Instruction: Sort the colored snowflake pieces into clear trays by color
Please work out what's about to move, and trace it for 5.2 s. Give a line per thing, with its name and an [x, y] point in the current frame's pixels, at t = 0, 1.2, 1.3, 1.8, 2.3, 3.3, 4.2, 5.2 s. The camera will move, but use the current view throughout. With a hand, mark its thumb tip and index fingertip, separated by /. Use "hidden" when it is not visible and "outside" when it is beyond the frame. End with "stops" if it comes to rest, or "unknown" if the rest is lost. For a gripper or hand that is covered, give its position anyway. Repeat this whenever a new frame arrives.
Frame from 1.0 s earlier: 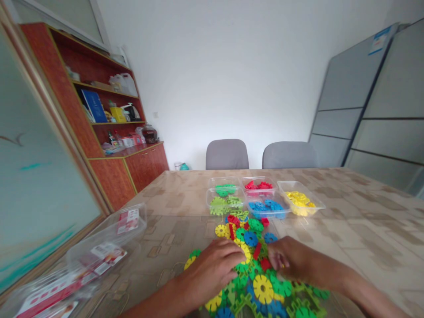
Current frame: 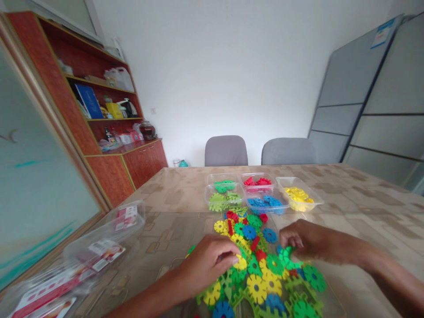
bunch of green snowflake pieces: [289, 258] hidden hidden [291, 302] [283, 302] [274, 261] [238, 246] [221, 180]
yellow snowflake piece: [240, 262] [233, 263] [234, 265] [235, 266] [231, 254] hidden hidden hidden
left hand: [238, 260]/[241, 266] [230, 265]/[240, 253] [232, 266]/[239, 253] [229, 269]/[232, 257] [226, 256]/[231, 256] [238, 266]/[242, 262] [241, 248]/[232, 239] [224, 168]/[223, 167]

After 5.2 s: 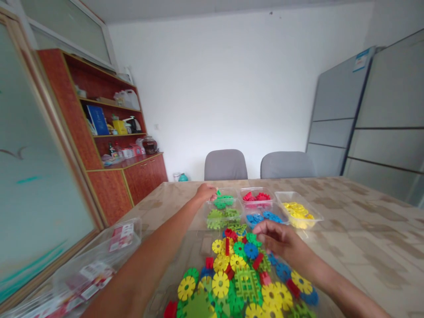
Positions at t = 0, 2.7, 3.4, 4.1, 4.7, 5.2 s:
small red plastic piece: [266, 279] [282, 269] [262, 240] hidden hidden hidden
right hand: [257, 235]/[257, 238] [292, 275]/[281, 280] [259, 240]/[260, 241] unknown

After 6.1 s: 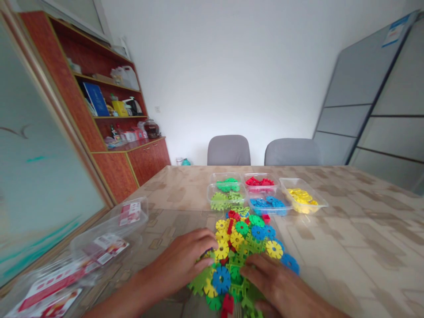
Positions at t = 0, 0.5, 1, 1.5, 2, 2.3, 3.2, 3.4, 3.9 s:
stack of olive green square pieces: [250, 275] [253, 288] [262, 281] [261, 285] [259, 280] [244, 285] [238, 291] stops
left hand: [213, 262]/[220, 255] outside/[246, 280] [239, 314]/[244, 276] [239, 293]/[244, 270] [231, 263]/[238, 268] [229, 259]/[232, 267] [226, 274]/[233, 261] outside/[249, 272] [237, 316]/[247, 268]
right hand: [261, 296]/[243, 282] [261, 299]/[252, 279] [271, 281]/[266, 274] [260, 257]/[258, 259] [265, 270]/[258, 261] [270, 279]/[262, 266] [249, 279]/[248, 278] [269, 290]/[263, 291] [264, 292]/[256, 291]

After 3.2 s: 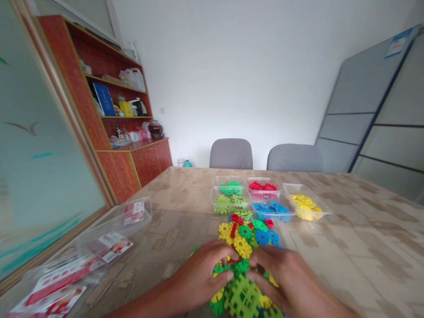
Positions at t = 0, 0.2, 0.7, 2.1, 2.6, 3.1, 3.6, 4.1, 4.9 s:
stack of olive green square pieces: [242, 296] [243, 297] [243, 294] [255, 278] [256, 276] [243, 198] [234, 199] [235, 198] [238, 198]
left hand: [230, 277]/[237, 265] outside/[253, 277] outside/[252, 273] [235, 276]/[241, 241] [224, 259]/[233, 238] [216, 244]/[226, 228] [215, 242]/[224, 229] [214, 241]/[222, 229] [206, 243]/[214, 230]
right hand: [254, 284]/[253, 283] [273, 297]/[267, 297] [268, 299]/[260, 298] [269, 315]/[246, 256] [268, 303]/[245, 257] [243, 206]/[240, 193] [234, 197]/[233, 192] [225, 204]/[224, 200] [269, 240]/[262, 240]

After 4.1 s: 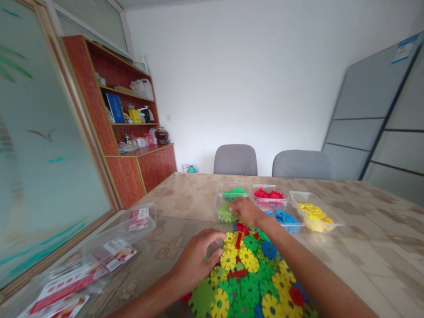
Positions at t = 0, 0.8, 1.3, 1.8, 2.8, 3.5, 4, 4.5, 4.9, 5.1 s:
green snowflake pieces: hidden hidden hidden hidden [263, 282] [263, 282] [261, 286] [267, 286] [276, 281] [279, 288]
left hand: [219, 251]/[227, 239] [210, 254]/[218, 240] [202, 316]/[223, 261] outside/[230, 288] [213, 284]/[224, 269] [232, 284]/[229, 294] [233, 307]/[231, 309] outside/[232, 307] outside outside
right hand: [230, 212]/[229, 207] [277, 253]/[270, 252] outside/[272, 288] [255, 300]/[245, 284] [261, 271]/[269, 285] [268, 257]/[277, 271] [269, 296]/[263, 282] [278, 292]/[266, 284] [287, 281]/[278, 282] [291, 292]/[275, 280]

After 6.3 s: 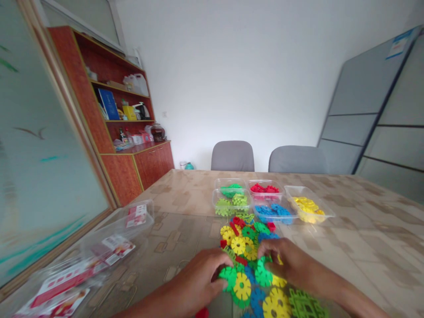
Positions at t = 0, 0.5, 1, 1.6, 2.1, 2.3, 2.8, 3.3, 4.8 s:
green snowflake piece: [228, 278] [232, 282] [233, 286] [234, 276] [241, 271] [236, 251] [224, 179] hidden hidden
green snowflake pieces: [264, 272] [264, 279] [264, 279] [255, 277] [245, 270] [238, 251] [224, 179] hidden hidden
left hand: [220, 285]/[232, 274] [223, 287]/[234, 276] [222, 288]/[233, 280] [226, 280]/[232, 273] [242, 282]/[234, 272] [234, 252]/[228, 248] [229, 170]/[228, 170] [224, 206]/[227, 206] [237, 315]/[244, 284]
right hand: [272, 263]/[260, 262] [277, 282]/[259, 272] [282, 290]/[262, 271] [260, 286]/[259, 271] [244, 280]/[249, 269] [253, 257]/[253, 249] [262, 238]/[261, 239] [277, 228]/[272, 233] [271, 242]/[266, 247]

